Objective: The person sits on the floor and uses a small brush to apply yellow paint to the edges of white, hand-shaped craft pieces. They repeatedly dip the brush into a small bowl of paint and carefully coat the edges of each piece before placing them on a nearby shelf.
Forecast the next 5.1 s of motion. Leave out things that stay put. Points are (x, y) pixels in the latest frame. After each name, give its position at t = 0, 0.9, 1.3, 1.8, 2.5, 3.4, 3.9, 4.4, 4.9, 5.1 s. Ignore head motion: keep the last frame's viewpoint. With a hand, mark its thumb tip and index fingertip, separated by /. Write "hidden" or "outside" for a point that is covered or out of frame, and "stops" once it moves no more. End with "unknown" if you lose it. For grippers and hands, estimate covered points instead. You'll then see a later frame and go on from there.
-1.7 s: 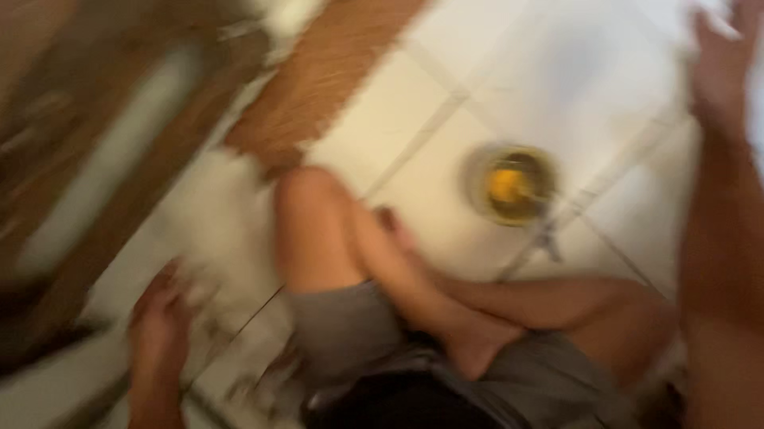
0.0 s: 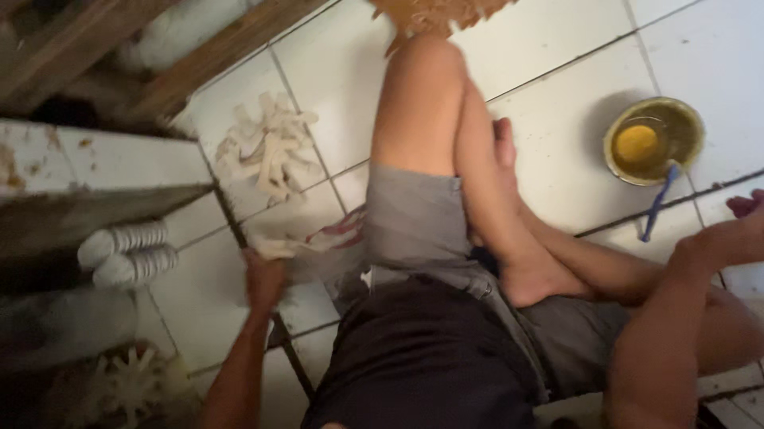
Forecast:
blue toothbrush: (660, 203) (661, 192) (685, 186) (675, 186) (750, 189) (677, 246) (718, 248) (702, 260) (686, 275) (678, 261)
cream sandal strap pieces: (275, 248) (444, 117) (412, 95) (544, 158) (544, 125) (588, 187) (559, 203) (558, 203) (549, 204) (545, 200)
cream sandal strap pieces: hidden (439, 156) (451, 125) stops
left hand: (284, 252)/(282, 235) (425, 127)/(417, 107) (400, 119)/(384, 101) (572, 122)/(575, 130) (568, 118)/(557, 106) (600, 167)/(622, 157) (581, 247)/(590, 248) (570, 227)/(585, 242) (584, 229)/(587, 237) (589, 244)/(583, 243)
right hand: outside (623, 204)/(656, 202) (650, 203)/(654, 204) (646, 198)/(650, 192) (701, 197)/(695, 190) (608, 229)/(614, 228) (636, 253)/(613, 247) (590, 241)/(604, 254) (605, 247)/(612, 249) (585, 244)/(598, 252)

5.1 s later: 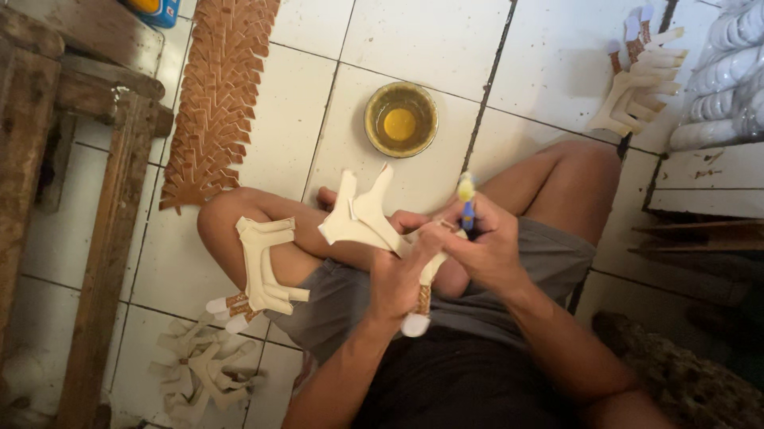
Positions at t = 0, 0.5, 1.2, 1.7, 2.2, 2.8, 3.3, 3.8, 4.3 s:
blue toothbrush: (467, 205) (448, 220) (484, 202) (468, 205) (465, 211) (470, 186) (452, 222) (466, 220) (463, 176)
cream sandal strap pieces: (380, 231) (343, 243) (353, 239) (360, 243) (343, 236) (319, 239) (369, 224) (386, 204) (347, 212)
left hand: (432, 230)/(433, 228) (396, 229)/(398, 221) (402, 225)/(399, 208) (421, 238)/(408, 208) (416, 225)/(394, 198) (379, 219)/(367, 198) (401, 207)/(424, 186) (355, 193)/(373, 177) (315, 198)/(323, 181)
right hand: (433, 229)/(445, 226) (474, 238)/(456, 211) (460, 232)/(457, 217) (446, 226)/(448, 219) (443, 247)/(442, 222) (482, 209)/(471, 195) (428, 229)/(432, 214) (431, 220)/(438, 216) (467, 172)/(444, 163)

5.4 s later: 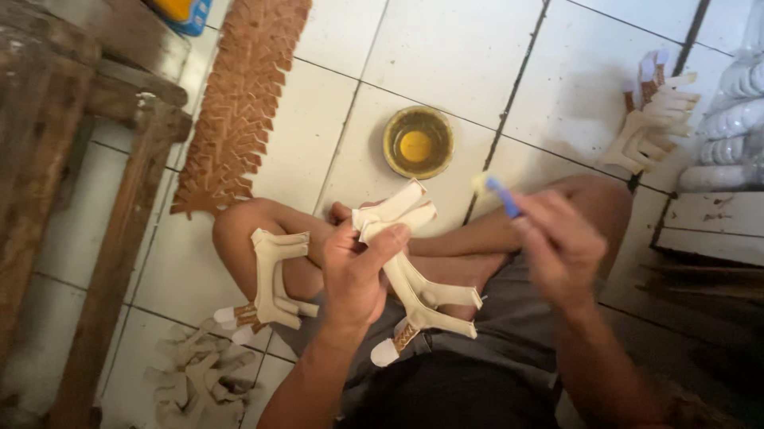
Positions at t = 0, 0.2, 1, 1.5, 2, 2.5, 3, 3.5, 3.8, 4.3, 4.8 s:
blue toothbrush: (500, 197) (458, 213) (555, 164) (455, 213) (464, 219) (502, 221) (450, 166) (435, 145) (548, 152) (461, 230) (460, 230)
cream sandal strap pieces: (403, 265) (403, 273) (397, 272) (409, 267) (411, 265) (402, 230) (341, 234) (321, 241) (347, 237) (360, 256) (369, 257)
left hand: (398, 233)/(400, 210) (403, 244)/(404, 214) (393, 242)/(390, 205) (402, 232)/(394, 196) (404, 231)/(397, 197) (372, 199)/(362, 169) (380, 235)/(379, 222) (360, 250)/(357, 217) (395, 252)/(400, 225) (415, 271)/(423, 237) (419, 271)/(429, 241)
right hand: (526, 217)/(522, 191) (482, 230)/(475, 207) (549, 189)/(549, 163) (482, 233)/(475, 213) (495, 235)/(489, 214) (462, 245)/(462, 223) (463, 179)/(443, 168) (464, 160)/(463, 152) (569, 180)/(563, 168) (488, 246)/(480, 224) (493, 249)/(485, 227)

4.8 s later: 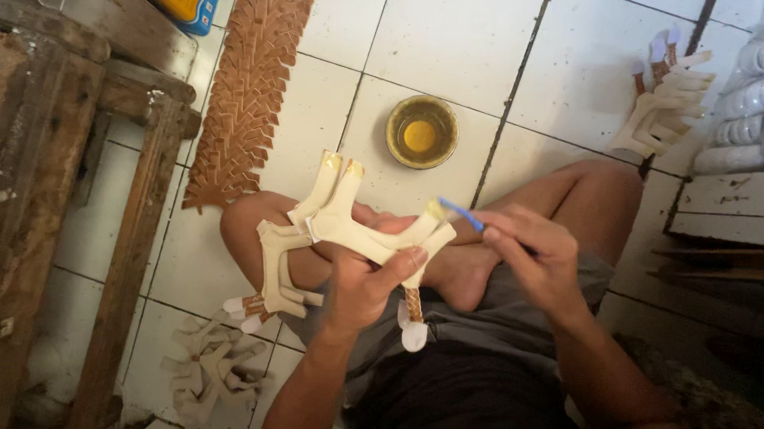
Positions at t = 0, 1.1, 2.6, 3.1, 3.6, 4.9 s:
blue toothbrush: (460, 213) (462, 210) (469, 212) (655, 199) (510, 193) (653, 151)
cream sandal strap pieces: (368, 240) (360, 235) (357, 226) (369, 209) (380, 215) (567, 82)
left hand: (418, 253)/(428, 223) (416, 240)/(415, 205) (411, 233)/(411, 202) (420, 217)/(422, 185) (433, 222)/(435, 193) (562, 95)/(550, 91)
right hand: (493, 232)/(484, 210) (493, 229)/(486, 210) (508, 232)/(500, 214) (644, 217)/(626, 216) (539, 218)/(533, 205) (649, 176)/(632, 169)

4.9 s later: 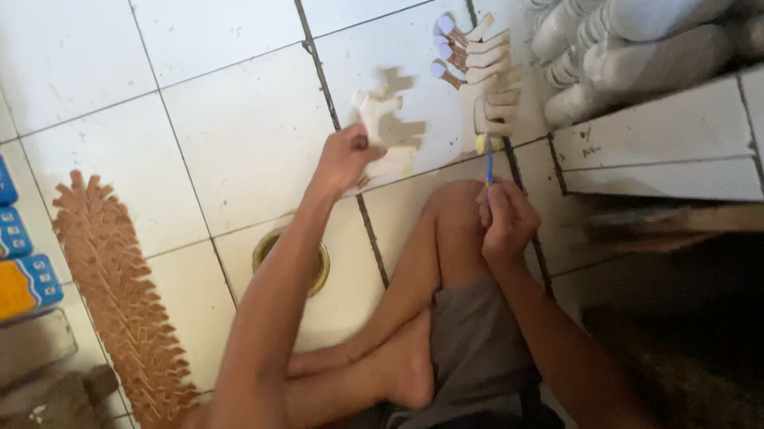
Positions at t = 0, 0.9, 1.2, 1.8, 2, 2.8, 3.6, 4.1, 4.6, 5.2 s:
blue toothbrush: (488, 162) (477, 168) (477, 166) (480, 155) (459, 161) (355, 224) (312, 400) (348, 345) (288, 275) (383, 191)
cream sandal strap pieces: (382, 133) (401, 107) stops
left hand: (386, 146)/(376, 147) (406, 130)/(392, 123) (405, 126)/(390, 115) (253, 347)/(209, 330) outside outside outside outside/(248, 427) outside outside
right hand: (499, 188)/(483, 187) (492, 190)/(476, 183) (491, 189)/(475, 182) (494, 184)/(480, 182) (472, 188)/(461, 188) (376, 239)/(367, 238) outside/(305, 416) (335, 380)/(333, 365) (307, 276)/(303, 266) (412, 204)/(409, 198)

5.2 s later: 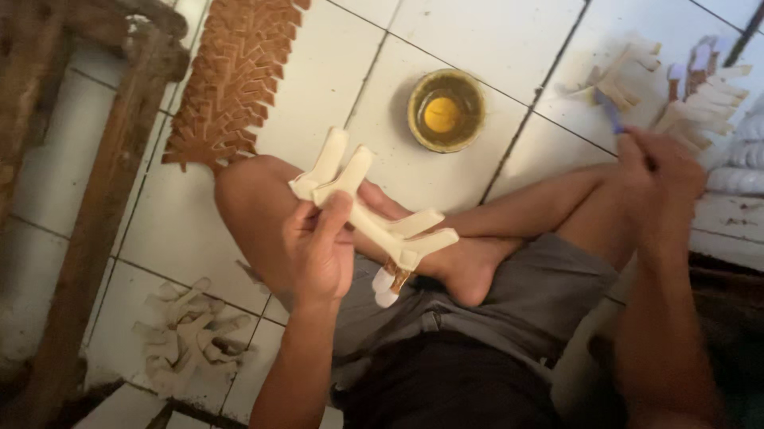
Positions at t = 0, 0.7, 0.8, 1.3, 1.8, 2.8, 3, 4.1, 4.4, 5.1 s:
blue toothbrush: (609, 113) (513, 199) (501, 210) (501, 216) (491, 218) (560, 197) (526, 214) (501, 209) (487, 223) (482, 231)
cream sandal strap pieces: (365, 220) (451, 275) (443, 280) (437, 296) (445, 273) (445, 252) (444, 233) (393, 229) (376, 228) (381, 227)
left hand: (339, 197)/(352, 181) (417, 234)/(423, 205) (417, 237)/(425, 208) (425, 250)/(435, 216) (427, 232)/(432, 191) (414, 210)/(414, 187) (416, 201)/(415, 176) (430, 248)/(434, 228) (409, 242)/(410, 219) (406, 244)/(410, 216)
right hand: (627, 142)/(622, 136) (530, 233)/(515, 203) (523, 238)/(516, 209) (520, 230)/(514, 205) (521, 242)/(512, 221) (543, 222)/(532, 193) (486, 249)/(487, 226) (472, 242)/(479, 222) (516, 245)/(502, 223) (521, 247)/(510, 243)

